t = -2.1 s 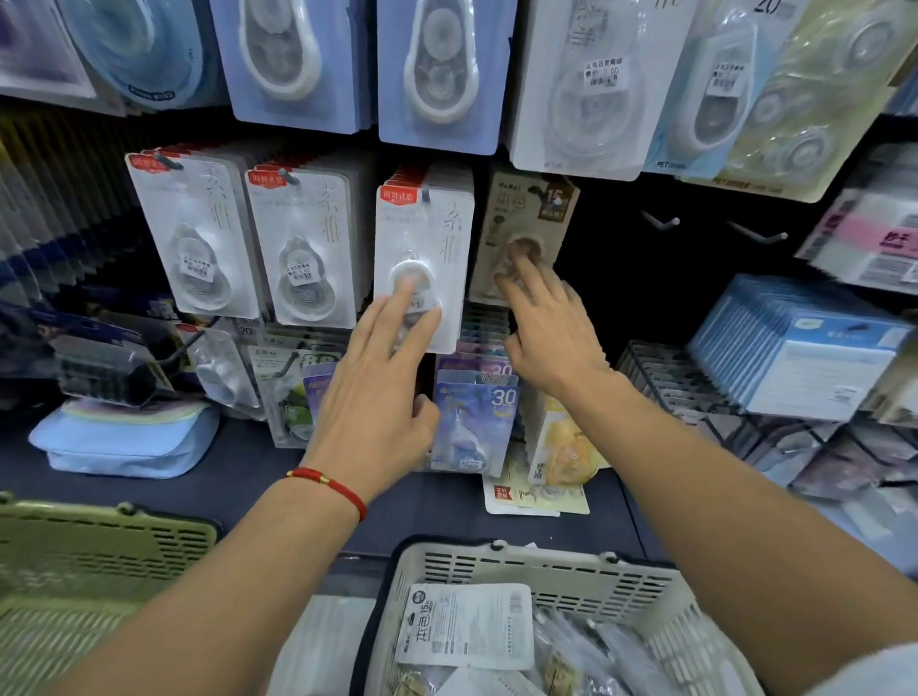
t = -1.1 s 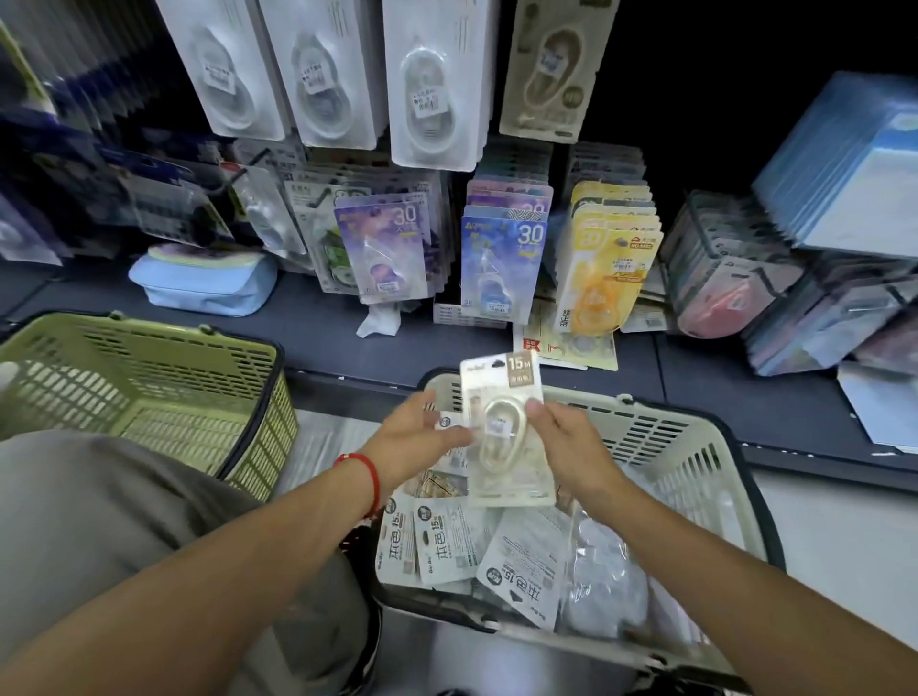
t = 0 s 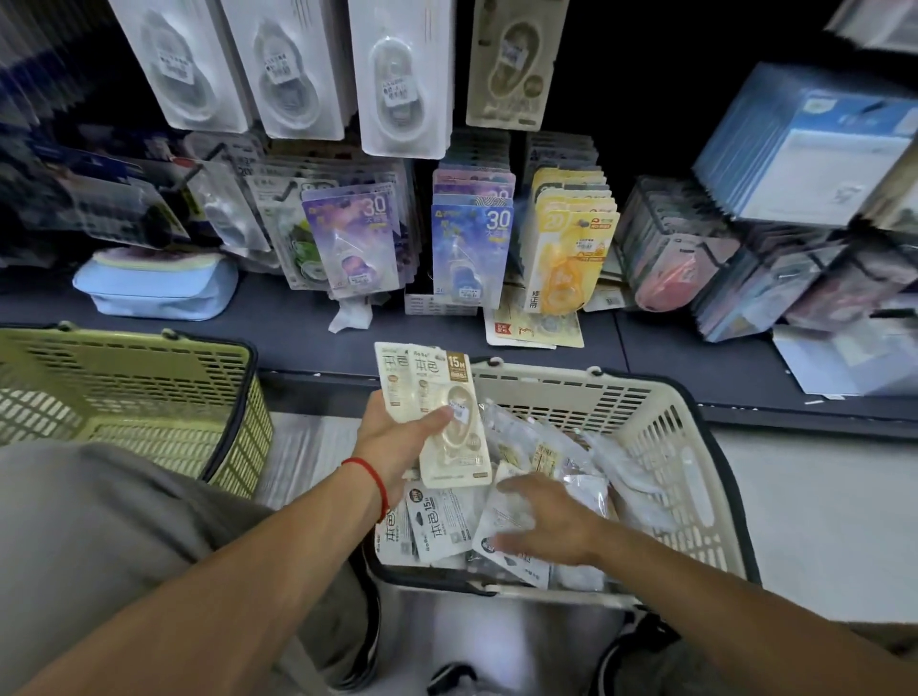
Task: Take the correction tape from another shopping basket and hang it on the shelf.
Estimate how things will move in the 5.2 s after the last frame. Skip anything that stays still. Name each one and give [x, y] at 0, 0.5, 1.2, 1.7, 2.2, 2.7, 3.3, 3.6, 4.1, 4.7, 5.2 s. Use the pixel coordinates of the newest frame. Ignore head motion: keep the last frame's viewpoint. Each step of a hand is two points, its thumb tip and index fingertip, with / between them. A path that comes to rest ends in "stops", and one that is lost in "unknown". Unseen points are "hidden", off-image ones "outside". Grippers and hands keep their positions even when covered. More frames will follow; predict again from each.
cream correction tape pack: [402, 395] [420, 371] [460, 163] outside outside outside [359, 38] [371, 46] [526, 71] [525, 51] [518, 66]
cream correction tape pack: [452, 419] [457, 413] [508, 179] [490, 37] outside [470, 22] [538, 10] [531, 34] hidden hidden hidden
cream correction tape pack: [512, 528] [554, 443] [585, 209] [600, 52] [538, 19] outside hidden hidden hidden hidden hidden
left hand: [453, 415]/[423, 393] [464, 411]/[436, 377] [530, 233]/[488, 188] [490, 69]/[420, 4] [399, 42]/outside [459, 57]/outside [392, 70]/[354, 3] [400, 62]/[359, 6] [489, 149]/[468, 67] [421, 155]/[432, 90] [416, 237]/[443, 180]
right hand: [491, 535]/[499, 484] [564, 380]/[579, 411] [634, 138]/[599, 176] [596, 97]/[599, 74] [549, 29]/[563, 30] [472, 112]/[485, 98] [535, 57]/[561, 34] [543, 67]/[561, 42] [529, 61]/[538, 47] [507, 148]/[512, 78] [518, 198]/[503, 157]

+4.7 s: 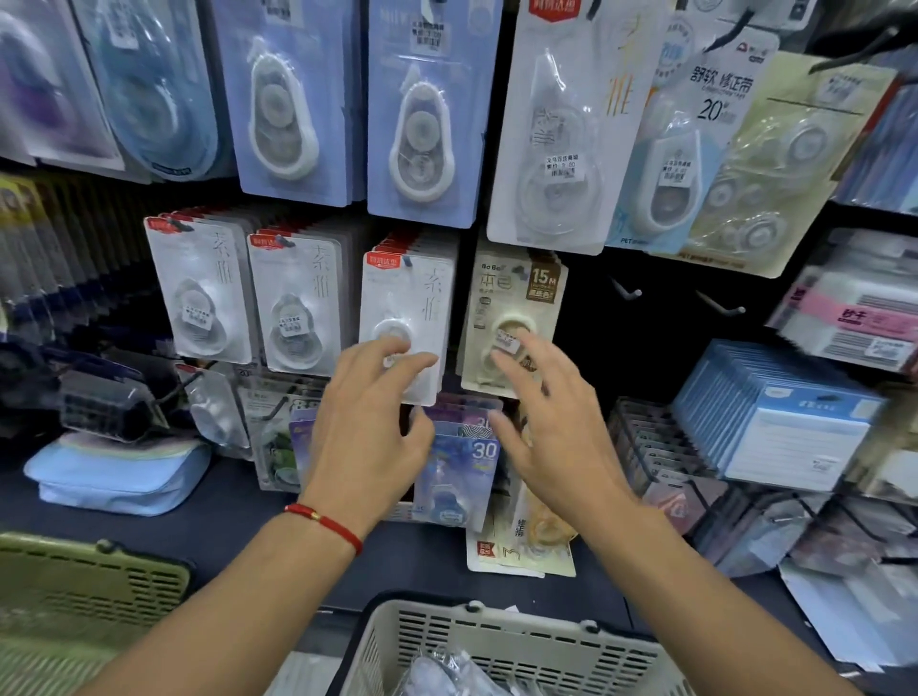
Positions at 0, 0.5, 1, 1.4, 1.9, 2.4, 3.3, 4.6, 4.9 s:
cream correction tape pack: hidden hidden outside [431, 693] [315, 652] [426, 612] [414, 340] [524, 356] [524, 352]
cream correction tape pack: hidden hidden outside outside outside outside [565, 361] hidden hidden
left hand: [410, 416]/[427, 362] [396, 495]/[430, 436] outside outside/[390, 675] [321, 646]/[310, 606] [440, 601]/[438, 560] [424, 369]/[410, 319] [494, 401]/[465, 334] [491, 387]/[468, 334]
right hand: [493, 410]/[500, 351] [503, 449]/[490, 408] outside [440, 679]/[432, 660] outside [482, 581]/[463, 573] [553, 367]/[559, 358] [537, 356]/[546, 344] [552, 334]/[537, 330]

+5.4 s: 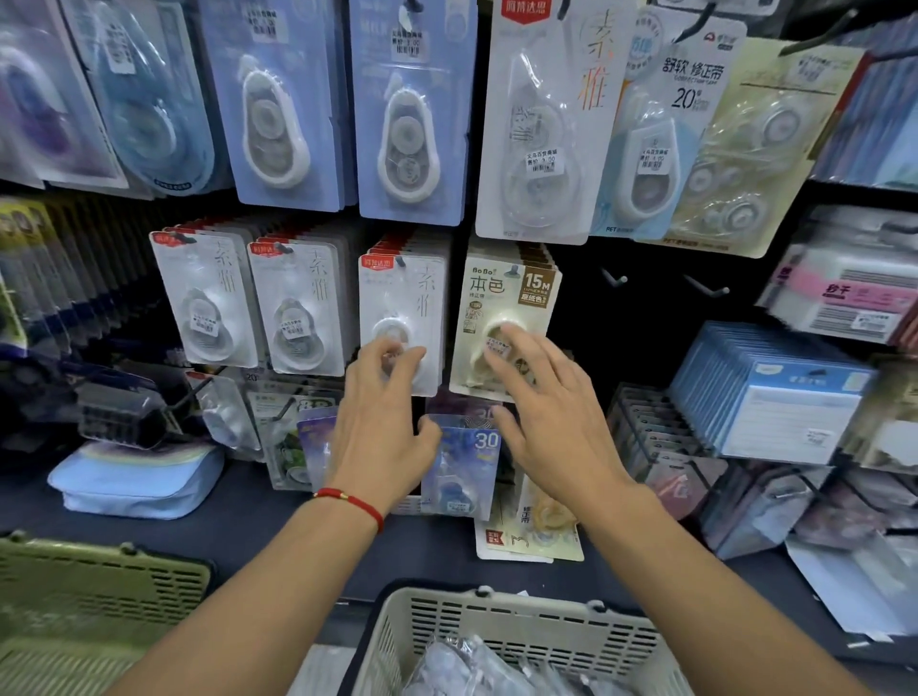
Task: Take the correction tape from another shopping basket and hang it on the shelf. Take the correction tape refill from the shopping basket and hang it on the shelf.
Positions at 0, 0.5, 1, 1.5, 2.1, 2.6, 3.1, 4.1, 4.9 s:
cream correction tape pack: [505, 324] [488, 295] stops
white shopping basket: [516, 649] [516, 649] outside outside outside stops
clear tape refill bag: hidden hidden outside outside outside [700, 669] [610, 679] outside outside
clear tape refill bag: hidden hidden hidden hidden hidden hidden outside [571, 673] hidden
left hand: [422, 418]/[424, 355] [517, 564]/[523, 521] [402, 678]/[366, 669] [487, 684]/[453, 682] outside/[612, 664] outside/[684, 687] [622, 665]/[586, 652] [595, 685]/[555, 639] [534, 624]/[529, 617]
right hand: [498, 408]/[492, 354] [661, 567]/[653, 538] [691, 679]/[723, 665] outside/[755, 646] outside outside outside [633, 600]/[633, 589] [715, 626]/[714, 617]

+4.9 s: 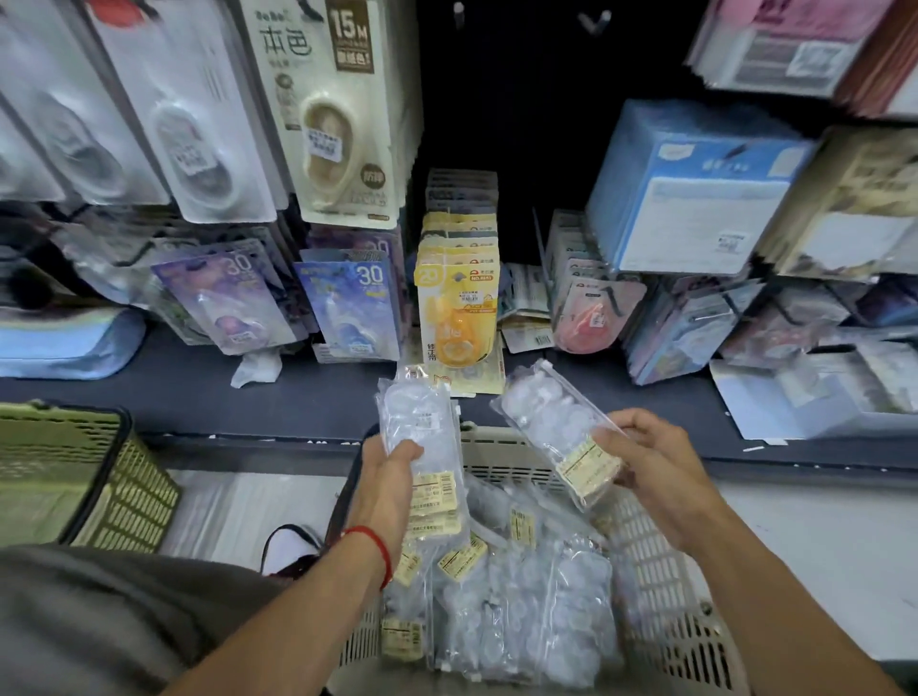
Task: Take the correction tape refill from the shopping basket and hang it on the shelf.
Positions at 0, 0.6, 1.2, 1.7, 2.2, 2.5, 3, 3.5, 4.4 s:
clear tape refill bag: [435, 524] hidden hidden hidden hidden hidden hidden [294, 105] [314, 127]
clear tape refill bag: hidden hidden hidden hidden hidden [306, 147] [347, 174] [413, 195] [452, 115]
clear tape refill bag: [423, 448] [376, 335] [283, 113] [332, 142] [338, 162] hidden hidden hidden hidden
clear tape refill bag: [559, 431] [450, 259] [469, 147] [440, 36] hidden hidden hidden hidden hidden
clear tape refill bag: hidden hidden hidden hidden [436, 134] [462, 141] [470, 121] [428, 3] hidden
left hand: [415, 444]/[412, 439] [444, 254]/[412, 231] [230, 76]/[253, 93] [278, 95]/[300, 99] [299, 101]/[309, 97] [244, 79]/[248, 78] [312, 103]/[290, 108] [345, 118]/[328, 125] [321, 164]/[287, 90]
right hand: [589, 436]/[591, 429] [492, 225]/[487, 223] [491, 72]/[485, 90] [448, 107]/[463, 100] [454, 110]/[446, 108] [478, 101]/[463, 121] [488, 139]/[497, 140] [417, 142]/[420, 148] [489, 109]/[513, 96]

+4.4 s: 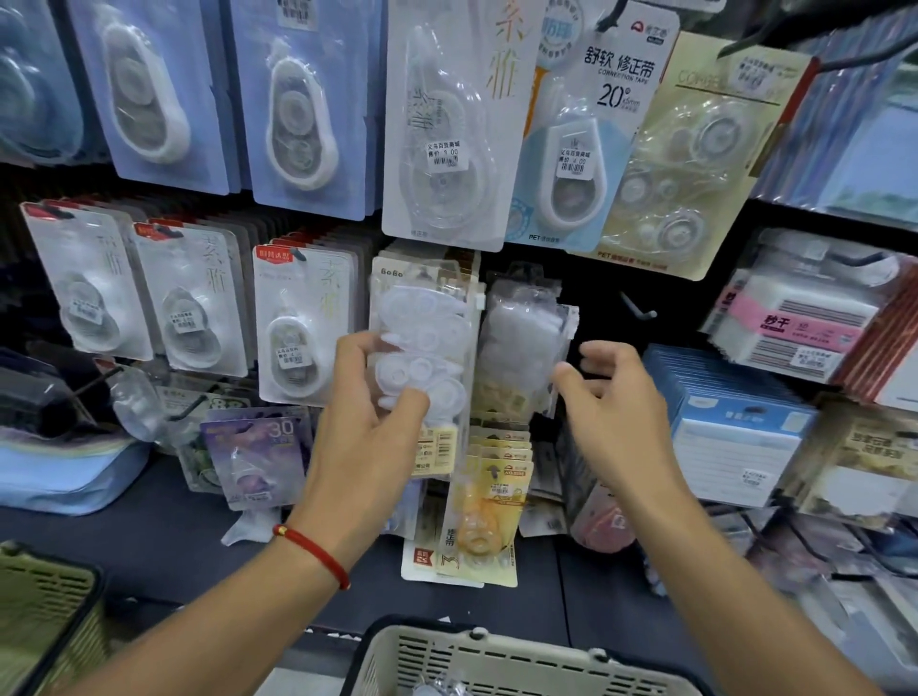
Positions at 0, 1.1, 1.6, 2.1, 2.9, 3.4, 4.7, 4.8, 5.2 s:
clear tape refill bag: [423, 370] [534, 390] [531, 388] [512, 344] [513, 360] stops
clear tape refill bag: hidden hidden hidden hidden hidden outside outside outside [403, 690]
left hand: [415, 390]/[410, 343] [490, 435]/[490, 361] [495, 440]/[485, 371] [426, 421]/[440, 345] [446, 592]/[462, 550] outside outside/[402, 677] outside/[394, 659] [376, 684]/[392, 649]
right hand: [554, 357]/[570, 344] [560, 341]/[536, 364] [551, 344]/[561, 404] [516, 412]/[506, 342] [523, 570]/[512, 569] outside outside outside outside

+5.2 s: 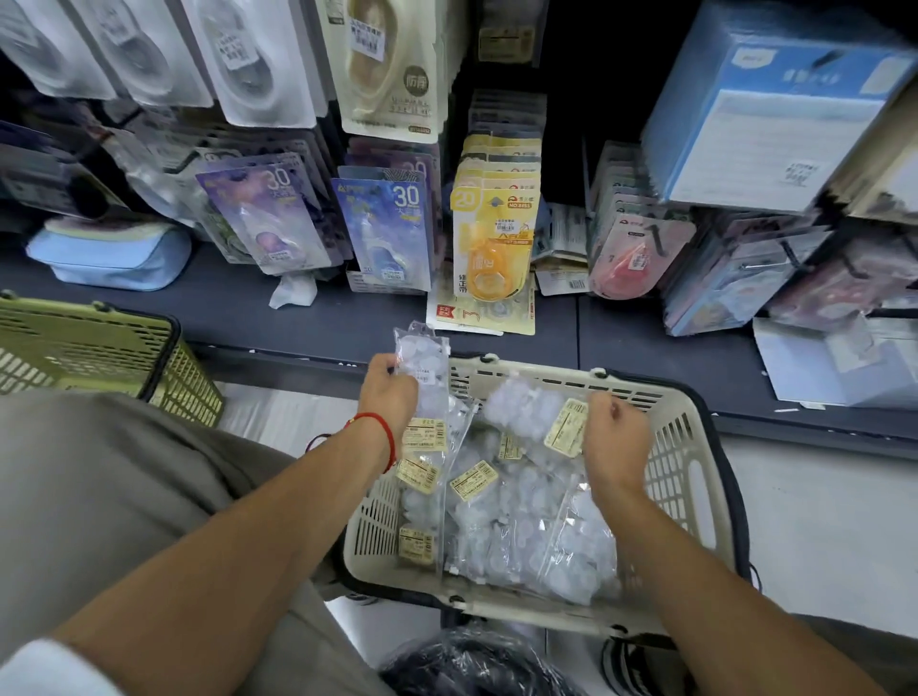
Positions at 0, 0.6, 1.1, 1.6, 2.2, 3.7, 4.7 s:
clear tape refill bag: [423, 390] [358, 330] hidden hidden hidden hidden hidden
clear tape refill bag: [538, 413] [390, 372] [402, 388] hidden hidden hidden [373, 22]
clear tape refill bag: [430, 462] [434, 443] [457, 409] [420, 396] [414, 387] [355, 4] [525, 11]
clear tape refill bag: [476, 502] [476, 502] [476, 502] [476, 502] [488, 475] outside hidden
left hand: [400, 386]/[412, 364] [383, 391]/[371, 349] [390, 394]/[384, 369] [413, 376]/[394, 367] [406, 369]/[389, 358] outside outside
right hand: [597, 405]/[582, 427] [452, 445]/[457, 459] [477, 410]/[471, 420] [472, 441]/[474, 446] [498, 500]/[506, 477] outside/[550, 20] outside

